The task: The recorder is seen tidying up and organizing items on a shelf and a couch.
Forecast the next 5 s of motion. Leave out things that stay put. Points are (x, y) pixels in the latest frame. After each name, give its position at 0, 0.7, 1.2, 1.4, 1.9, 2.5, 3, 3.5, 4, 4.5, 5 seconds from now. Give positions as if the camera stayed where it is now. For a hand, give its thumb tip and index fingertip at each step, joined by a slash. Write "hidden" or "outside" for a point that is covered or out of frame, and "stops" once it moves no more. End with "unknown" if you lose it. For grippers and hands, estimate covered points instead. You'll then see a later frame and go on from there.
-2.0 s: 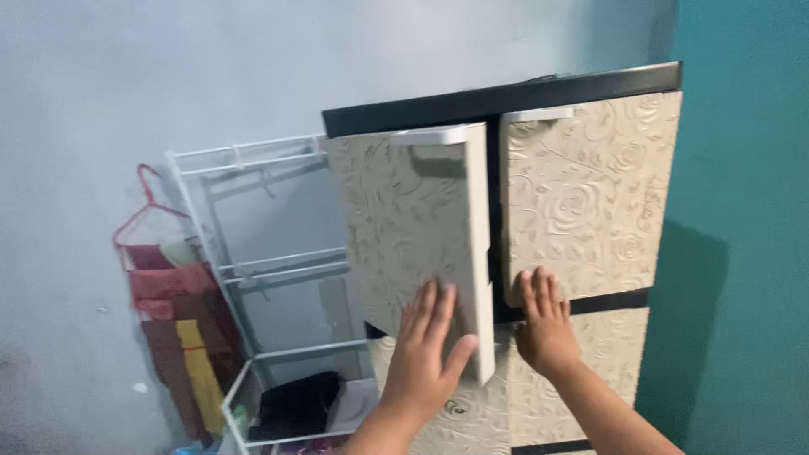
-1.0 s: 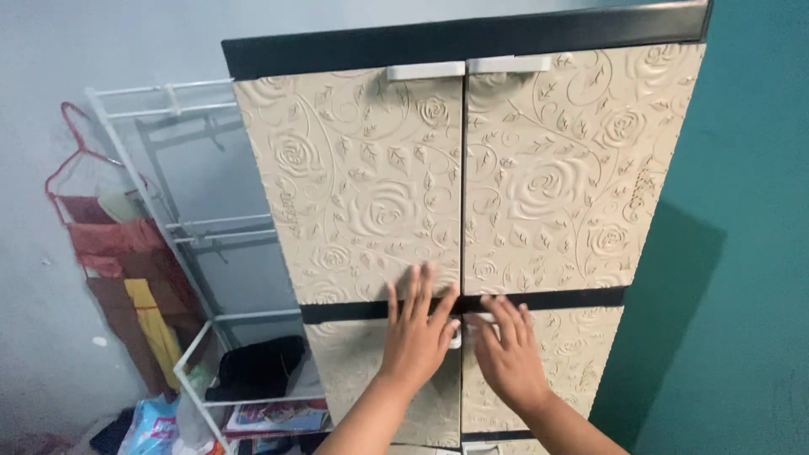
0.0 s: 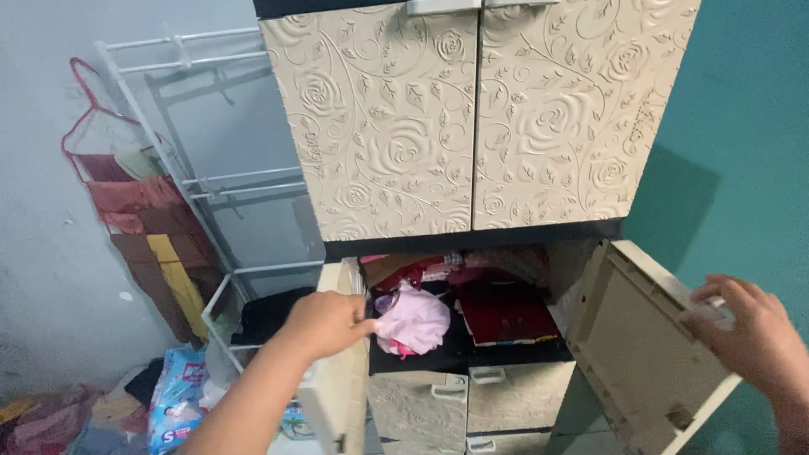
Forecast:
cream door with black scribble: (335, 373) (291, 319) stops
cream door with white handle: (647, 348) (629, 306) stops
light pink garment with hot pink trim: (411, 320) (411, 320) (416, 308) (412, 307) (410, 307) (420, 307) (434, 292) (445, 297) (469, 321) (460, 311) (448, 312)
left hand: (382, 329)/(357, 321) (372, 349)/(358, 346) (412, 321)/(372, 324) (402, 324)/(379, 333) (385, 334)/(377, 344) (394, 326)/(392, 333) (428, 317)/(427, 309) (413, 325)/(411, 336) (413, 318)/(414, 320) (438, 323)/(410, 293) (427, 282)/(426, 294)
right hand: (684, 321)/(700, 302) (575, 315)/(567, 305) (504, 370)/(500, 361) (509, 367)/(504, 353) (502, 337)/(490, 317) (460, 337)/(469, 307) (458, 298)/(455, 311) (469, 265)/(454, 264) (499, 286)/(491, 290) (475, 291)/(466, 293) (480, 278)/(471, 285)

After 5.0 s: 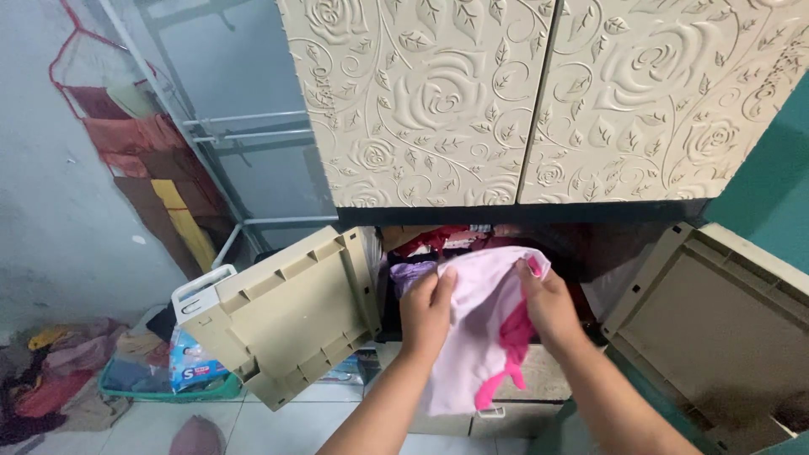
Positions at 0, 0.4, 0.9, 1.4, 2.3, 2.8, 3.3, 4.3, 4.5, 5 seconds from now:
cream door with letter A label: (402, 373) (402, 373) (402, 373) (402, 373) (402, 373) (402, 373) (402, 373) (402, 373) (402, 373) (431, 374)
light pink garment with hot pink trim: (480, 322) (484, 297) (472, 298) (463, 322) (529, 315) (448, 272) (435, 263) stops
small lavender garment: (411, 276) (411, 276) (411, 276) (411, 276) (426, 297) (405, 294) (405, 299) (440, 313) (442, 311) (404, 310)
left hand: (454, 274)/(452, 286) (466, 275)/(484, 261) (439, 325)/(424, 311) (453, 343)/(439, 305) (412, 314)/(412, 319) (373, 297)/(379, 288) (388, 292)/(393, 288) (425, 300)/(420, 305) (431, 300)/(422, 305) (393, 293)/(397, 292)
right hand: (520, 269)/(508, 275) (477, 300)/(469, 291) (503, 281)/(488, 270) (467, 317)/(446, 334) (537, 326)/(528, 329) (454, 278)/(448, 277) (456, 289)/(455, 273) (461, 344)/(447, 332) (470, 347)/(452, 331) (465, 386)/(452, 373)

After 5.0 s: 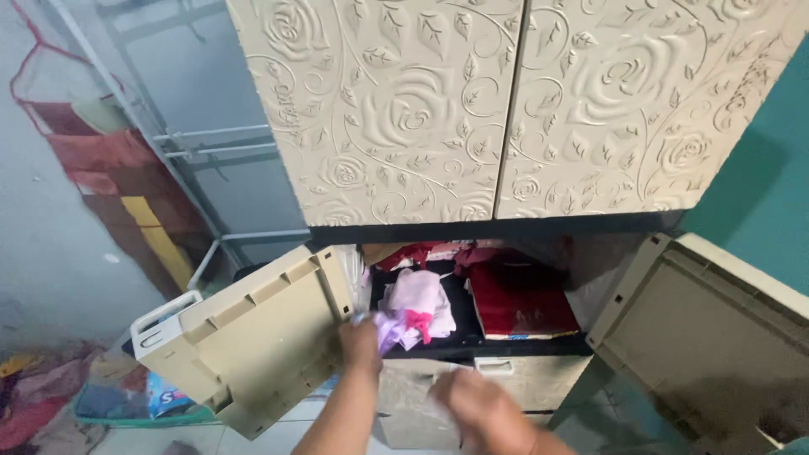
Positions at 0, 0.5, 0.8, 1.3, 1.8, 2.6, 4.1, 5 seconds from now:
cream door with black scribble: (253, 341) (253, 341) (253, 341) (253, 341) (253, 341) (253, 341) (250, 332) (407, 289)
cream door with white handle: (705, 341) (705, 341) (705, 341) (705, 341) (705, 341) (705, 341) (718, 337) (560, 278)
small lavender garment: (386, 331) (435, 325) (441, 326) (455, 336) (473, 315) (442, 321) (423, 275) hidden
left hand: (375, 312)/(380, 311) (417, 297)/(418, 295) (444, 314)/(406, 279) (430, 309)/(426, 296) (456, 321)/(443, 296) (434, 310)/(438, 303) (322, 231)/(326, 221) (426, 257)/(376, 217)
right hand: (450, 415)/(435, 404) (456, 358)/(468, 317) (456, 337)/(455, 323) (472, 309)/(467, 308) (482, 302)/(475, 292) (463, 314)/(458, 314) (729, 240)/(735, 221) (538, 256)/(586, 221)

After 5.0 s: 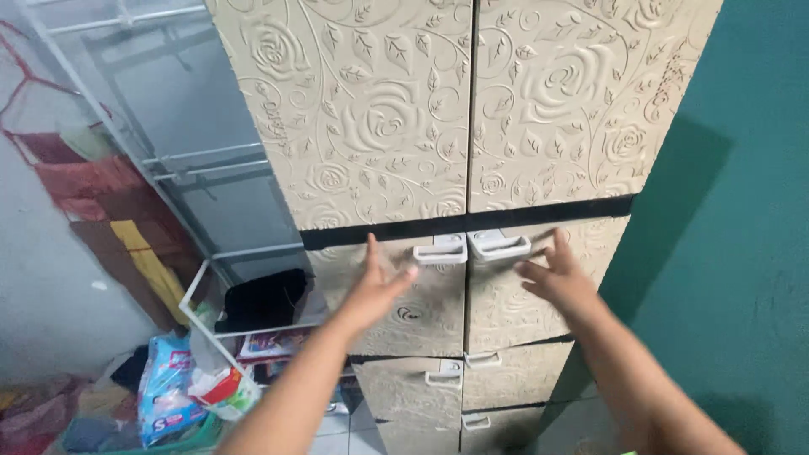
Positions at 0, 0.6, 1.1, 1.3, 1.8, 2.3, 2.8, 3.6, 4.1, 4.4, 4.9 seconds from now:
cream plastic wardrobe with black trim: (468, 215) (468, 215) (442, 128) (438, 111) (392, 130) (369, 137) (370, 135) (388, 148) (401, 149) stops
cream door with black scribble: (398, 301) (396, 250) (396, 250) (396, 250) (396, 250) (396, 250) (396, 250) hidden hidden hidden hidden
cream door with white handle: (541, 284) (538, 264) (535, 235) (535, 235) (535, 235) (535, 235) (535, 235) hidden hidden hidden hidden
left hand: (415, 270)/(364, 234) (312, 222)/(295, 204) (318, 168)/(351, 164) (316, 149)/(336, 140) (344, 139)/(341, 114) (354, 129)/(360, 118) (369, 139)/(372, 113) (395, 149)/(400, 111) (404, 156)/(405, 115) (400, 153)/(404, 110) (407, 155)/(411, 112)
right hand: (519, 265)/(561, 230) (491, 237)/(534, 198) (464, 248)/(493, 217) (476, 251)/(502, 225) (481, 248)/(524, 214) (438, 275)/(458, 266) (371, 246)/(378, 232) (400, 241)/(393, 210) (397, 233)/(400, 209) (399, 225)/(403, 202) (404, 221)/(408, 198)

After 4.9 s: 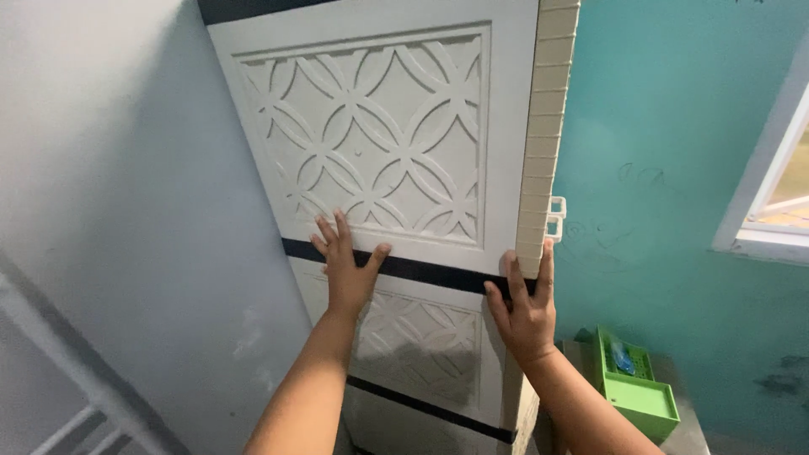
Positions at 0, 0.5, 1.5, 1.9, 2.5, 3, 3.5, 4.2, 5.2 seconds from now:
cream plastic wardrobe with black trim: (404, 246) (398, 245) (410, 245) (395, 235) (400, 232) (404, 234) (405, 233) (394, 226) (401, 219)
left hand: (393, 248)/(339, 214) (389, 252)/(337, 217) (384, 265)/(340, 220) (331, 291)/(337, 214) (358, 299)/(344, 225) (356, 289)/(346, 213) (357, 288)/(349, 217) (365, 311)/(313, 275) (351, 287)/(310, 282)
right hand: (487, 287)/(508, 254) (487, 286)/(511, 255) (488, 294)/(511, 263) (457, 300)/(446, 232) (481, 307)/(442, 275) (476, 331)/(451, 272) (474, 317)/(449, 270) (477, 357)/(519, 312) (561, 342)/(555, 312)

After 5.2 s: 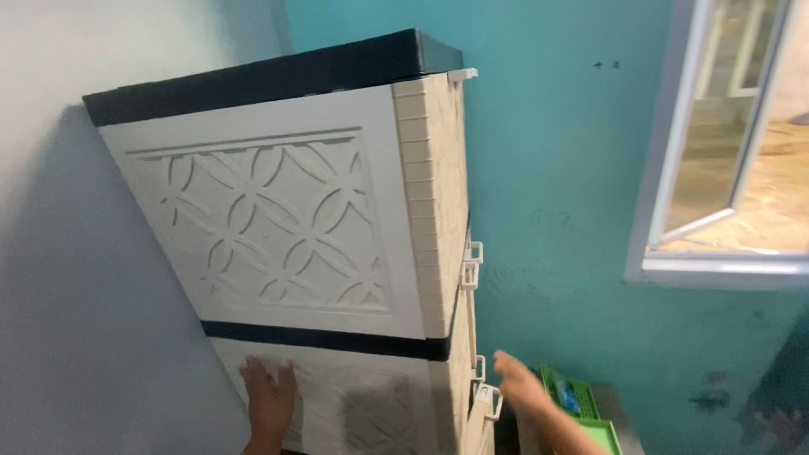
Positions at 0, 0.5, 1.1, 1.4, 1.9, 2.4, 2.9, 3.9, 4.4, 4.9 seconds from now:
cream plastic wardrobe with black trim: (335, 284) (346, 281) (363, 265) (385, 256) (425, 229) (423, 238) (435, 248) stops
cream door with letter A label: (480, 430) (480, 430) (480, 430) (480, 430) (480, 430) (480, 430) (480, 430) (442, 441) (450, 427) (480, 360)
left hand: (290, 359)/(247, 359) (276, 340)/(236, 347) (272, 326)/(233, 331) (276, 341)/(247, 350) (370, 328)/(319, 340) (360, 336)/(319, 346) (362, 373)/(313, 401) (463, 451)/outside (477, 407)/(446, 403) (448, 329)/(434, 299)
right hand: (502, 384)/(495, 353) (481, 248)/(474, 249) (460, 248)/(444, 253) (449, 214)/(441, 220) (426, 195)/(422, 201) (425, 203)/(424, 200) (454, 339)/(447, 339) (440, 383)/(431, 395) (450, 329)/(446, 296) (431, 295)/(425, 266)

